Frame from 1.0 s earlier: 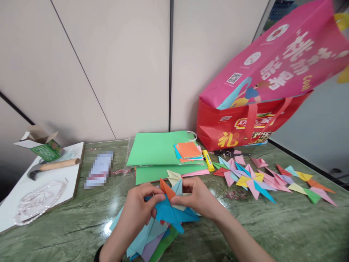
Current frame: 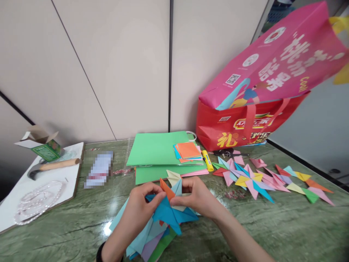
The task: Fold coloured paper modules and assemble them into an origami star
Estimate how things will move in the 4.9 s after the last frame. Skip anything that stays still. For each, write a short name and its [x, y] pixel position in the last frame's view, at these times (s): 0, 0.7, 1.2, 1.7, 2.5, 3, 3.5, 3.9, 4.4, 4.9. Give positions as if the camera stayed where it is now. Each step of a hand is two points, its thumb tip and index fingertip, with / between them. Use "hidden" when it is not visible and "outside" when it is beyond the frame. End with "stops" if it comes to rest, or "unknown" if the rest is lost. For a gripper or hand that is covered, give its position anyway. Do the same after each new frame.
multicoloured origami star assembly: [173, 207] [171, 209] [172, 203] [170, 204] [167, 205] [167, 204] [168, 200] [168, 209] [169, 210] [170, 203]
left hand: [166, 193]/[167, 200] [167, 196]/[164, 199] [163, 188]/[160, 192] [167, 189]/[162, 191] [165, 188]/[156, 186] [166, 188]/[156, 186] [171, 191]/[165, 191] [170, 207]/[166, 196] [168, 208]/[166, 188] [171, 199]/[168, 185]
right hand: [169, 204]/[168, 198] [170, 208]/[168, 203] [170, 201]/[167, 195] [168, 202]/[167, 196] [169, 208]/[165, 194] [168, 209]/[165, 194] [167, 202]/[166, 190] [170, 210]/[171, 198] [169, 220]/[174, 205] [169, 206]/[174, 195]

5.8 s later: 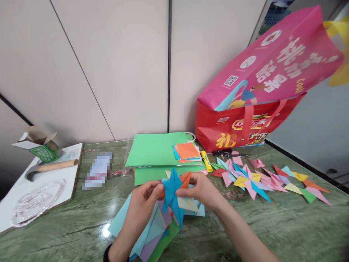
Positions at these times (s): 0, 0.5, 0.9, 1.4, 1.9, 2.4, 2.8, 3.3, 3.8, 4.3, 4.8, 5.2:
multicoloured origami star assembly: [176, 194] [192, 174] [185, 180] [186, 180] [179, 190] [178, 192] [177, 191] [176, 187] [175, 188] [174, 192] stops
cream folded paper module: [168, 175] [168, 175] [175, 188] [172, 190] [169, 208] [161, 188] [149, 179] [145, 177] [151, 183] [156, 186] stops
left hand: [165, 186]/[166, 187] [171, 192]/[173, 188] [180, 197]/[184, 196] [173, 197]/[170, 194] [180, 201]/[176, 180] [164, 186]/[160, 181] [153, 178]/[140, 159] [151, 177]/[143, 164] [151, 175]/[152, 172] [155, 179]/[154, 179] [155, 182]/[155, 181] [156, 183]/[155, 184]
right hand: [175, 195]/[178, 188] [194, 172]/[194, 171] [187, 178]/[186, 176] [188, 178]/[185, 176] [181, 189]/[177, 183] [179, 192]/[177, 187] [176, 189]/[176, 185] [175, 187]/[180, 184] [175, 186]/[177, 182] [173, 191]/[177, 185] stops

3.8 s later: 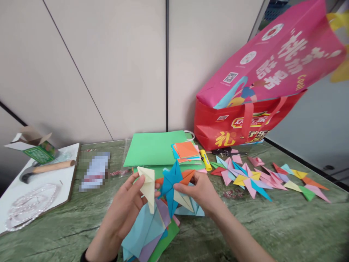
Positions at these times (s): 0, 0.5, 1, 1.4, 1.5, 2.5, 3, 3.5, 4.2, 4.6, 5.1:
multicoloured origami star assembly: [174, 188] [173, 193] [174, 191] [173, 191] [173, 191] [172, 196] [171, 197] stops
cream folded paper module: [148, 185] [152, 188] [153, 190] [153, 190] [153, 191] [159, 193] [160, 193] [159, 193] [160, 194] [160, 195] [162, 198]
left hand: [149, 175]/[150, 172] [153, 180]/[152, 180] [153, 183]/[153, 181] [154, 184]/[153, 184] [155, 184]/[154, 185] [160, 188]/[157, 189] [159, 187]/[157, 184] [161, 187]/[158, 186] [161, 188]/[158, 190] [160, 188]/[153, 176] [160, 189]/[158, 181]
right hand: [173, 186]/[176, 182] [172, 191]/[176, 185] [174, 189]/[178, 184] [173, 190]/[177, 184] [173, 190]/[176, 184] [170, 195]/[174, 188] [170, 197]/[173, 189] [170, 199]/[174, 189] [170, 198]/[175, 191] [171, 198]/[175, 191] [172, 199]/[176, 194]

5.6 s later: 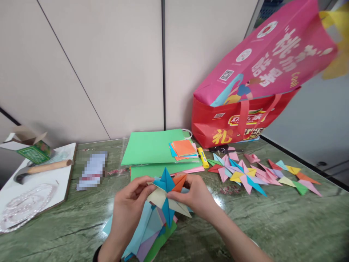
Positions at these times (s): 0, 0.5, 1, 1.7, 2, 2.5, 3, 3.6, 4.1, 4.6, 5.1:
multicoloured origami star assembly: [168, 195] [168, 196] [168, 196] [168, 197] [167, 199] [167, 201] stops
cream folded paper module: [158, 197] [158, 196] [159, 197] [158, 199] [158, 201] [157, 200] [156, 199] [156, 200] [157, 201] [158, 204] [158, 206]
left hand: [154, 186]/[154, 181] [155, 185]/[155, 182] [153, 190]/[157, 185] [151, 192]/[154, 191] [152, 191]/[152, 193] [154, 187]/[153, 190] [153, 186]/[152, 188] [152, 186]/[155, 190] [153, 189]/[158, 189] [157, 193]/[161, 193] [159, 192]/[160, 201]
right hand: [168, 195]/[172, 190] [168, 195]/[171, 190] [169, 195]/[170, 190] [170, 196]/[171, 191] [168, 198]/[169, 193] [167, 200]/[169, 196] [167, 200]/[171, 196] [169, 202]/[172, 199] [169, 202]/[174, 199] [170, 203]/[173, 201] [169, 202]/[170, 201]

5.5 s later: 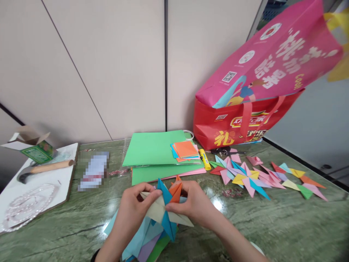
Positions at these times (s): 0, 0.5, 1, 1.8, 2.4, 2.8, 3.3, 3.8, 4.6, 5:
multicoloured origami star assembly: [167, 208] [168, 205] [168, 207] [167, 208] [167, 208] [167, 206] [167, 207] [168, 202] [167, 204] [164, 201]
cream folded paper module: [156, 207] [157, 202] [157, 202] [157, 204] [156, 204] [157, 202] [157, 202] [158, 194] [155, 194] [152, 191]
left hand: [162, 190]/[157, 196] [159, 187]/[155, 187] [159, 188]/[154, 190] [160, 189]/[154, 192] [163, 189]/[157, 183] [158, 186]/[156, 183] [160, 188]/[157, 179] [166, 192]/[168, 188] [170, 198]/[166, 198] [166, 192]/[164, 194]
right hand: [168, 208]/[172, 204] [167, 205]/[168, 199] [167, 207]/[172, 202] [166, 208]/[176, 201] [166, 208]/[173, 205] [166, 207]/[171, 202] [165, 207]/[181, 203] [167, 202]/[172, 197] [166, 204]/[167, 197] [164, 204]/[163, 189]

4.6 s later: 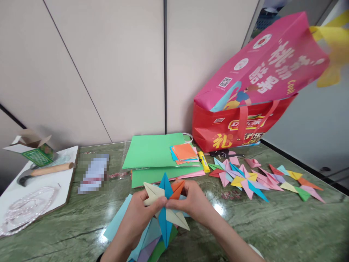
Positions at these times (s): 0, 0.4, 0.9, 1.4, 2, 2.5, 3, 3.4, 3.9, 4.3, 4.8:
multicoloured origami star assembly: [166, 205] [164, 203] [165, 204] [169, 201] [169, 206] [169, 204] [169, 205] [169, 202] [169, 198] [169, 201] [166, 202]
cream folded paper module: [155, 196] [152, 193] [153, 193] [158, 194] [158, 201] [158, 199] [158, 199] [159, 198] [159, 189] [158, 190] [156, 190]
left hand: [169, 199]/[166, 200] [166, 194]/[164, 196] [167, 194]/[165, 196] [154, 185]/[153, 174] [151, 189]/[154, 183] [153, 188]/[153, 182] [154, 189]/[153, 181] [154, 186]/[153, 177] [170, 196]/[169, 186] [171, 197]/[168, 188] [168, 196]/[167, 186]
right hand: [165, 206]/[167, 198] [163, 205]/[163, 190] [164, 206]/[162, 193] [166, 200]/[167, 191] [166, 206]/[164, 194] [167, 204]/[165, 194] [167, 203]/[166, 195] [167, 201]/[167, 194] [167, 198]/[169, 190] [168, 201]/[169, 191] [166, 203]/[167, 191]

